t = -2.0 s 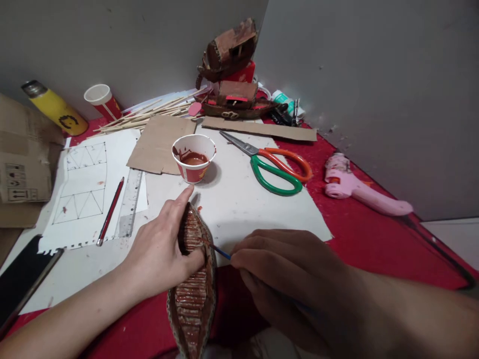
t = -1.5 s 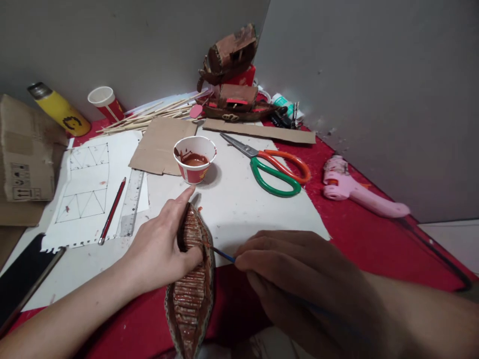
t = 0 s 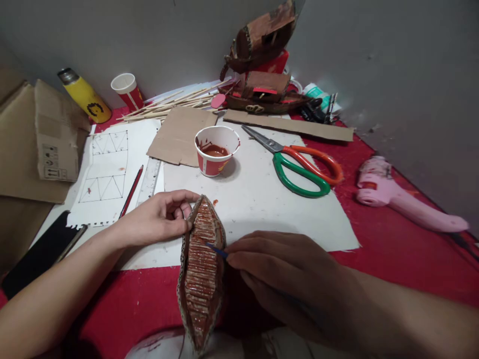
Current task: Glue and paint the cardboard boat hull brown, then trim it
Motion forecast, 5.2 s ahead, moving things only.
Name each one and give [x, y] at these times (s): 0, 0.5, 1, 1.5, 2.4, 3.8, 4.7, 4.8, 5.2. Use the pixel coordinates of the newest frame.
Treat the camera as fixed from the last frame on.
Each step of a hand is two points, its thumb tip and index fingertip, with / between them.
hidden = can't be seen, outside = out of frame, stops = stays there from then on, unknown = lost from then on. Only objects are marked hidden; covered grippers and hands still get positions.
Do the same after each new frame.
brown cardboard boat hull: [201, 271] [200, 271] [200, 265] [199, 264] [198, 255] [207, 250] [206, 252] [205, 254] [204, 258]
thin blue paintbrush: [258, 276] [252, 277] [266, 259] [365, 187] [353, 128] [227, 119] [260, 117] [268, 116] [274, 136]
left hand: [199, 231]/[206, 206] [200, 229]/[206, 212] [199, 230]/[204, 219] [196, 229]/[204, 216] [181, 206]/[190, 204] [163, 232]/[171, 220] [164, 235]/[175, 223] stops
right hand: [249, 283]/[228, 277] [245, 278]/[222, 273] [257, 262]/[236, 257] [325, 185]/[312, 177] [347, 118]/[309, 130] [221, 120]/[219, 134] [251, 119]/[250, 125] [262, 116]/[262, 121] [286, 128]/[283, 141]

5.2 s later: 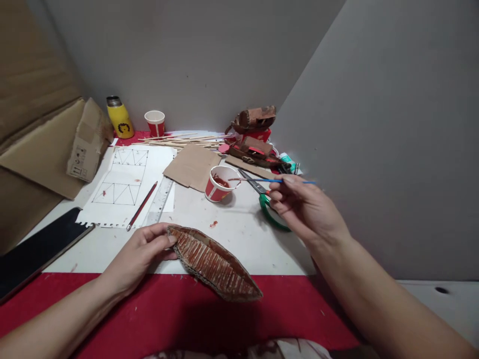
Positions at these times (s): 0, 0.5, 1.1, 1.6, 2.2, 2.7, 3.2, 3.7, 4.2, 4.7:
brown cardboard boat hull: [212, 262] [208, 283] [207, 284] [208, 286] [207, 287] [209, 289] [208, 288] [208, 289] [209, 287] [212, 286]
thin blue paintbrush: [271, 181] [263, 253] [260, 268] [257, 266] [270, 279] [270, 275] [272, 274] [281, 275] [274, 268] [287, 267]
left hand: [180, 238]/[185, 233] [184, 239]/[187, 241] [189, 241]/[184, 247] [190, 242]/[185, 249] [190, 244]/[185, 250] [192, 245]/[187, 251] [191, 245]/[189, 249] [191, 245]/[188, 249] [191, 245]/[188, 251] [190, 244]/[188, 240]
right hand: [279, 178]/[275, 185] [260, 254]/[251, 250] [256, 266]/[239, 267] [254, 267]/[236, 266] [261, 272]/[244, 277] [263, 275]/[247, 277] [264, 275]/[246, 276] [269, 269]/[260, 280] [270, 267]/[260, 278] [270, 266]/[262, 274]

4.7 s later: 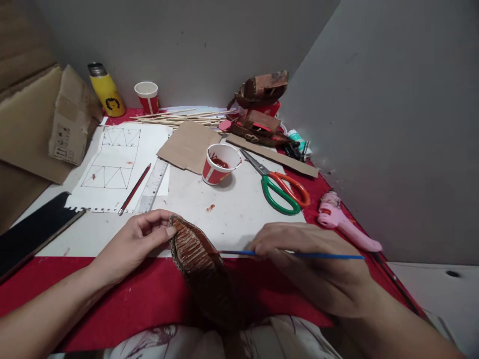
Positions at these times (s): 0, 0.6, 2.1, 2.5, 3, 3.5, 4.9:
thin blue paintbrush: [286, 254] [244, 266] [240, 251] [242, 260] [239, 261] [247, 272] [250, 250]
right hand: [266, 252]/[257, 261] [239, 269]/[221, 263] [235, 261]/[221, 255] [236, 269]/[219, 259] [236, 270]/[218, 260] [238, 271]/[220, 269] [244, 253]/[229, 257]

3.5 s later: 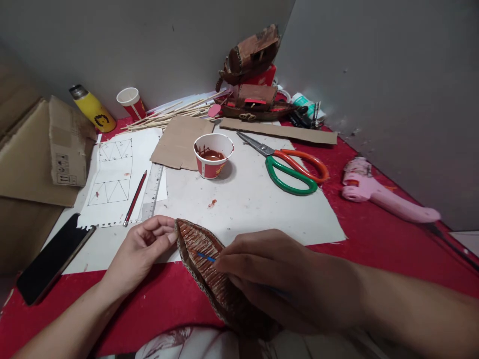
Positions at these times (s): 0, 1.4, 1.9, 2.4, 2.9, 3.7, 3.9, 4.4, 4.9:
brown cardboard boat hull: [214, 274] [213, 276] [212, 278] [195, 270] [192, 268] [191, 264] [193, 264] [196, 264] [197, 264]
thin blue paintbrush: [245, 276] [246, 251] [270, 239] [240, 132] [224, 130] [249, 132] [253, 138] [259, 158] [225, 232]
left hand: [181, 233]/[180, 229] [180, 233]/[180, 230] [177, 234]/[176, 230] [165, 225]/[165, 220] [167, 223]/[165, 219] [163, 219]/[162, 216] [164, 220]/[163, 217] stops
right hand: [236, 276]/[217, 276] [241, 255]/[224, 262] [259, 239]/[242, 243] [237, 132]/[240, 151] [216, 135]/[217, 147] [249, 126]/[255, 128] [257, 133]/[260, 135] [266, 154]/[267, 159] [224, 232]/[217, 239]

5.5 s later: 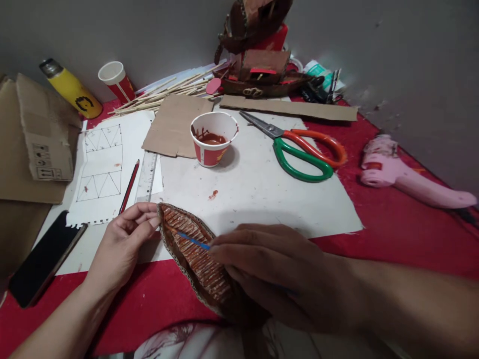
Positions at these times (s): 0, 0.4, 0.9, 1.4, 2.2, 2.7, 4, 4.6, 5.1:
brown cardboard boat hull: [202, 261] [201, 263] [200, 262] [198, 262] [198, 263] [199, 264] [198, 268] stops
thin blue paintbrush: [232, 259] [234, 266] [230, 267] [233, 279] [232, 273] [229, 285] [251, 298] [241, 286] [261, 290]
right hand: [234, 276]/[210, 266] [235, 281]/[218, 278] [238, 285]/[221, 283] [242, 293]/[218, 290] [238, 285]/[221, 285] [233, 301]/[213, 298] [248, 306]/[223, 304] [248, 303]/[227, 296] [259, 297]/[236, 298]

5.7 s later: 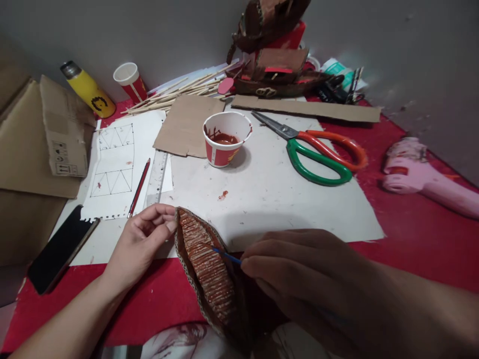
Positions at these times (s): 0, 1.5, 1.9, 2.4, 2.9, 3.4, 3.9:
thin blue paintbrush: [269, 279] [268, 271] [281, 286] [268, 279] [279, 304] [295, 313] [281, 308]
right hand: [284, 289]/[260, 298] [275, 270]/[261, 287] [275, 274]/[261, 293] [269, 276]/[254, 296] [276, 299]/[260, 320] [280, 297]/[263, 319] [280, 298]/[260, 318]

